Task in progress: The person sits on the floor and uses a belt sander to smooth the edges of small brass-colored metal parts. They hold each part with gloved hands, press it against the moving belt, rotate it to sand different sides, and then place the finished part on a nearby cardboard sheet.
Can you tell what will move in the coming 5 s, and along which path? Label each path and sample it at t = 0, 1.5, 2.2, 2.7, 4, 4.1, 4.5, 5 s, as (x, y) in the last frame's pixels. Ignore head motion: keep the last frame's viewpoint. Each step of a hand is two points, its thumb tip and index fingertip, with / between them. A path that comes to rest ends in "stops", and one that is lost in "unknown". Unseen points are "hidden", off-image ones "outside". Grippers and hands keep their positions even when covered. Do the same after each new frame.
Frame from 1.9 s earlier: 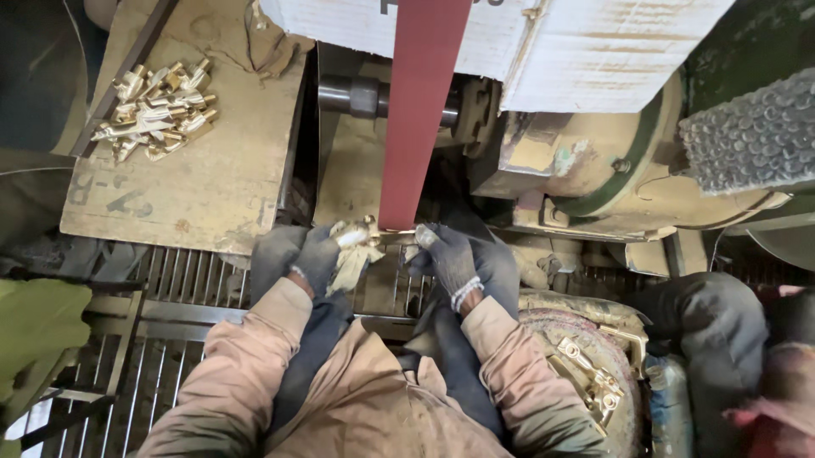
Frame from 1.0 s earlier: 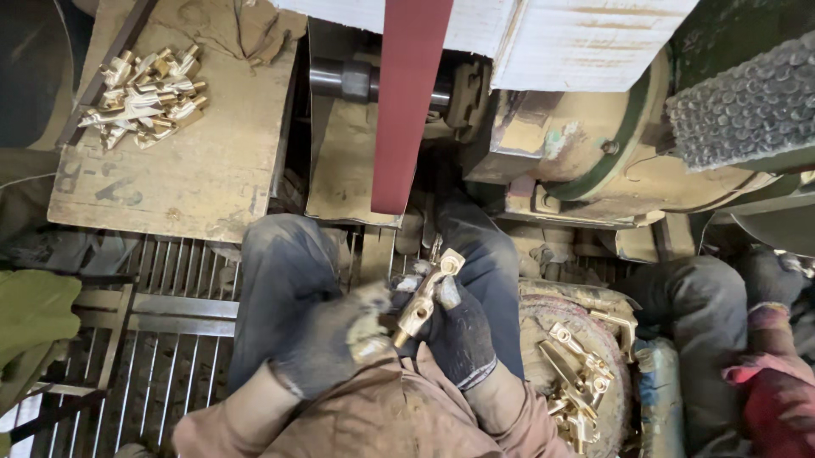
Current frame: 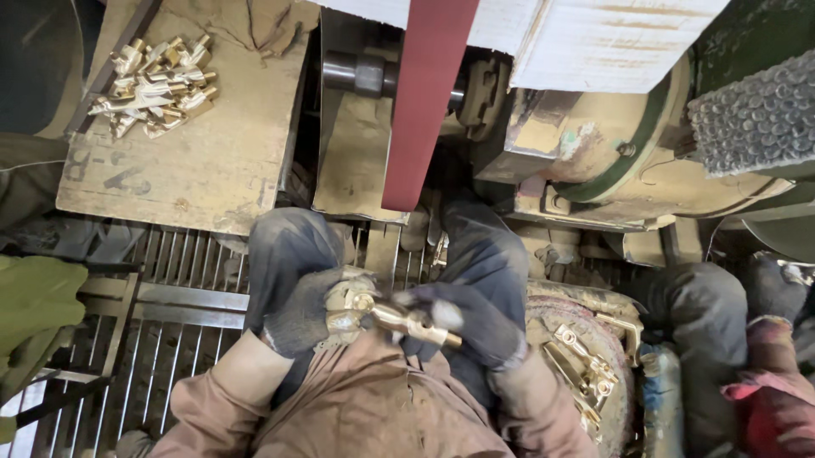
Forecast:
brass valve body: (405, 322) (406, 217) (399, 215) (403, 214) (403, 215) (406, 217) (408, 240) (423, 225)
dirty cloth rag: (346, 312) (362, 233) (364, 231) (367, 231) (365, 235) (365, 235) (360, 258) (382, 242)
left hand: (362, 316)/(374, 281) (381, 210)/(384, 202) (380, 209)/(385, 197) (380, 210)/(389, 200) (383, 211)/(388, 198) (381, 214)/(389, 201) (372, 251)/(382, 232) (400, 220)/(409, 202)
right hand: (436, 320)/(408, 297) (427, 215)/(423, 205) (426, 206)/(421, 207) (429, 203)/(423, 205) (432, 204)/(426, 210) (430, 201)/(422, 208) (440, 243)/(433, 230) (452, 237)/(451, 217)

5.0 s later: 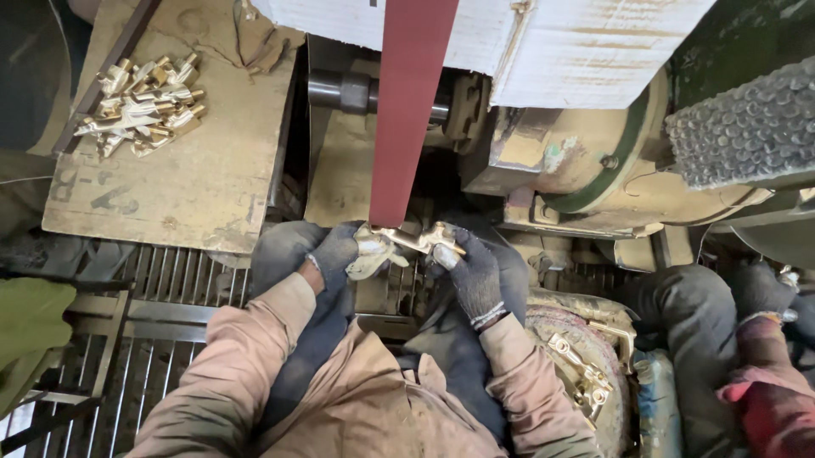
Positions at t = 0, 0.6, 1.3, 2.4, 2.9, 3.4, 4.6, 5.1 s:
brass valve body: (413, 239) (405, 238) (404, 308) (393, 235) (395, 286) (504, 309) hidden hidden
dirty cloth rag: (372, 257) (359, 259) (344, 329) (344, 255) (343, 279) (351, 278) (348, 267) (227, 197)
left hand: (389, 235)/(397, 216) (378, 241)/(384, 225) (360, 341)/(363, 296) (360, 244)/(360, 230) (361, 283)/(373, 259) (365, 278)/(372, 256) (363, 267)/(368, 248) (242, 190)/(225, 161)
right hand: (442, 250)/(440, 230) (430, 245)/(428, 225) (433, 321)/(430, 275) (409, 234)/(409, 211) (410, 326)/(397, 282) (497, 353)/(513, 320) (551, 326)/(554, 312) (444, 277)/(444, 258)

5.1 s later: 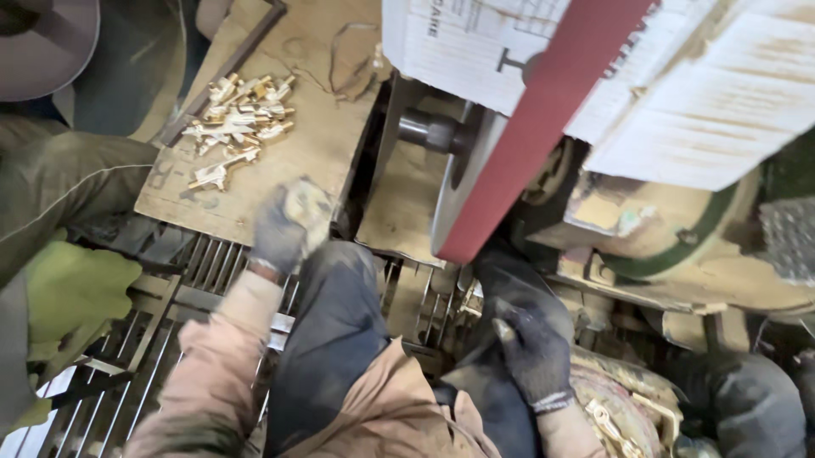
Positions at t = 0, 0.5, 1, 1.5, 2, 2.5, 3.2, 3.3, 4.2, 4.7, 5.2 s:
brass valve body: hidden (237, 107) (263, 157) (288, 262) (443, 411) (458, 361) (461, 275) (457, 274) (454, 268) (445, 274) (440, 273)
dirty cloth rag: (308, 214) (229, 94) (250, 142) (255, 255) (420, 384) (411, 364) (420, 286) (421, 288) (424, 300) (420, 313) (419, 309)
left hand: (323, 209)/(314, 181) (242, 79)/(233, 68) (265, 132)/(257, 116) (277, 259)/(263, 221) (429, 412)/(450, 372) (424, 389)/(431, 339) (447, 289)/(446, 266) (449, 287)/(450, 266) (448, 293)/(451, 280) (451, 298)/(455, 294) (444, 288)/(452, 291)
right hand: (497, 323)/(500, 305) (502, 316)/(505, 299) (498, 315)/(503, 299) (497, 321)/(502, 306) (464, 341)/(447, 348) (505, 360)/(500, 325) (478, 293)/(487, 268) (476, 291)/(485, 275) (470, 259)/(478, 227) (467, 236)/(468, 222) (467, 229)/(461, 236)

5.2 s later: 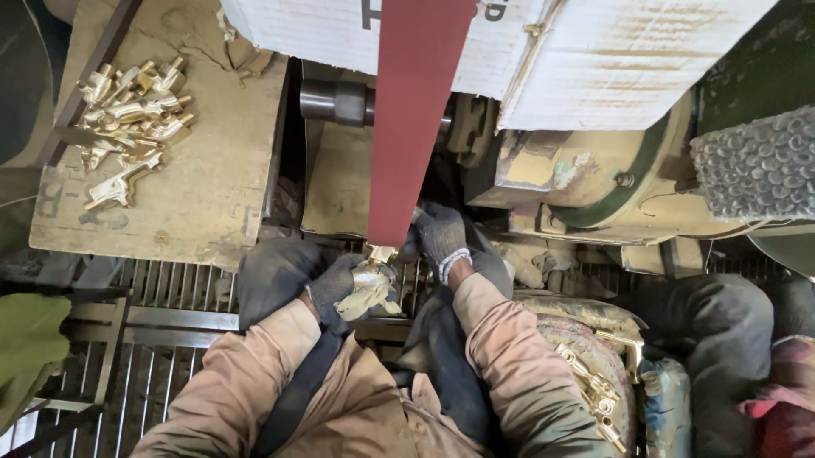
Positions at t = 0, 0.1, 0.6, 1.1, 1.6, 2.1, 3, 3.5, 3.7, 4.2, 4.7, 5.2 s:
brass valve body: (383, 252) (381, 252) (384, 269) (393, 328) (368, 258) (365, 239) (366, 243) (368, 243) (369, 241) (361, 238) (377, 305) (423, 332)
dirty cloth rag: (365, 294) (365, 292) (347, 303) (338, 324) (318, 277) (326, 259) (330, 266) (328, 264) (330, 261) (329, 256) (323, 333) (363, 367)
left hand: (388, 268)/(399, 269) (391, 264)/(401, 265) (372, 290)/(379, 274) (334, 345)/(361, 286) (333, 265)/(339, 234) (346, 232)/(347, 207) (346, 238)/(353, 221) (343, 238)/(355, 219) (342, 231)/(356, 213) (346, 207)/(358, 220) (333, 317)/(336, 280) (379, 384)/(379, 328)
right hand: (404, 199)/(401, 208) (403, 200)/(402, 212) (428, 248)/(423, 232) (434, 359)/(435, 312) (412, 277)/(408, 250) (405, 242)/(397, 237) (409, 247)/(401, 237) (406, 253)/(399, 236) (405, 252)/(400, 239) (396, 248)/(391, 250) (424, 322)/(424, 279) (440, 341)/(414, 308)

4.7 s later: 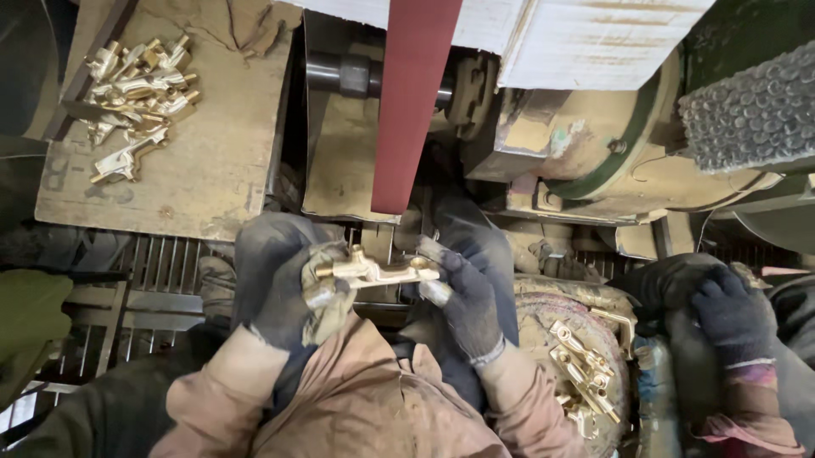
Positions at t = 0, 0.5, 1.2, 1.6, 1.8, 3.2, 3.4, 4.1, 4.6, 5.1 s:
brass valve body: (379, 271) (424, 296) (423, 329) (398, 319) (409, 302) (396, 216) stops
dirty cloth rag: (327, 299) (366, 331) (316, 286) (349, 311) (353, 307) (360, 236) (360, 236) (361, 237) (362, 238) (369, 241)
left hand: (337, 283)/(340, 249) (381, 348)/(381, 294) (335, 303)/(336, 260) (362, 323)/(374, 282) (370, 322)/(374, 275) (373, 217)/(378, 206) (373, 213)/(379, 206) (370, 216)/(378, 202) (375, 220)/(378, 204) (380, 224)/(386, 215)
right hand: (425, 285)/(425, 246) (442, 300)/(416, 272) (441, 313)/(406, 324) (444, 334)/(418, 304) (428, 324)/(435, 294) (417, 214)/(413, 205) (415, 209)/(412, 213) (421, 211)/(415, 204) (426, 213)/(420, 207) (430, 201)/(420, 214)

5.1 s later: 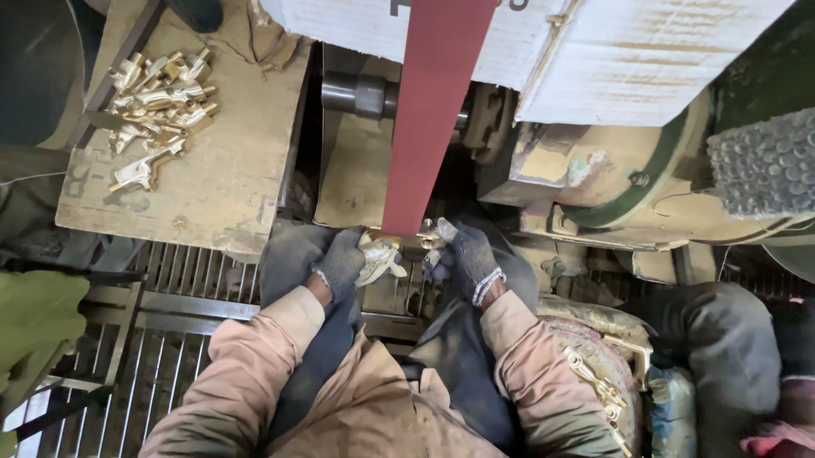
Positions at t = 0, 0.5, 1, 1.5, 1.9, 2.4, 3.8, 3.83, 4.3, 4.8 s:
brass valve body: (407, 240) (421, 289) (424, 249) (419, 246) (410, 240) (407, 237) (564, 357) (568, 365) (564, 411) hidden
dirty cloth rag: (378, 260) (369, 297) (380, 262) (378, 262) (364, 261) (367, 260) (365, 284) (366, 284) (364, 285) (360, 269)
left hand: (390, 242)/(397, 233) (384, 298)/(396, 271) (393, 248)/(405, 233) (388, 247)/(399, 231) (374, 248)/(385, 230) (377, 238)/(387, 236) (378, 282)/(386, 270) (377, 282)/(384, 270) (375, 285)/(383, 268) (371, 266)/(375, 246)
right hand: (441, 221)/(431, 233) (452, 306)/(451, 279) (454, 260)/(450, 239) (445, 252)/(441, 237) (435, 245)/(431, 222) (434, 223)/(428, 240) (555, 404)/(554, 374) (560, 409)/(560, 381) (589, 443)/(594, 429) (534, 331)/(533, 309)

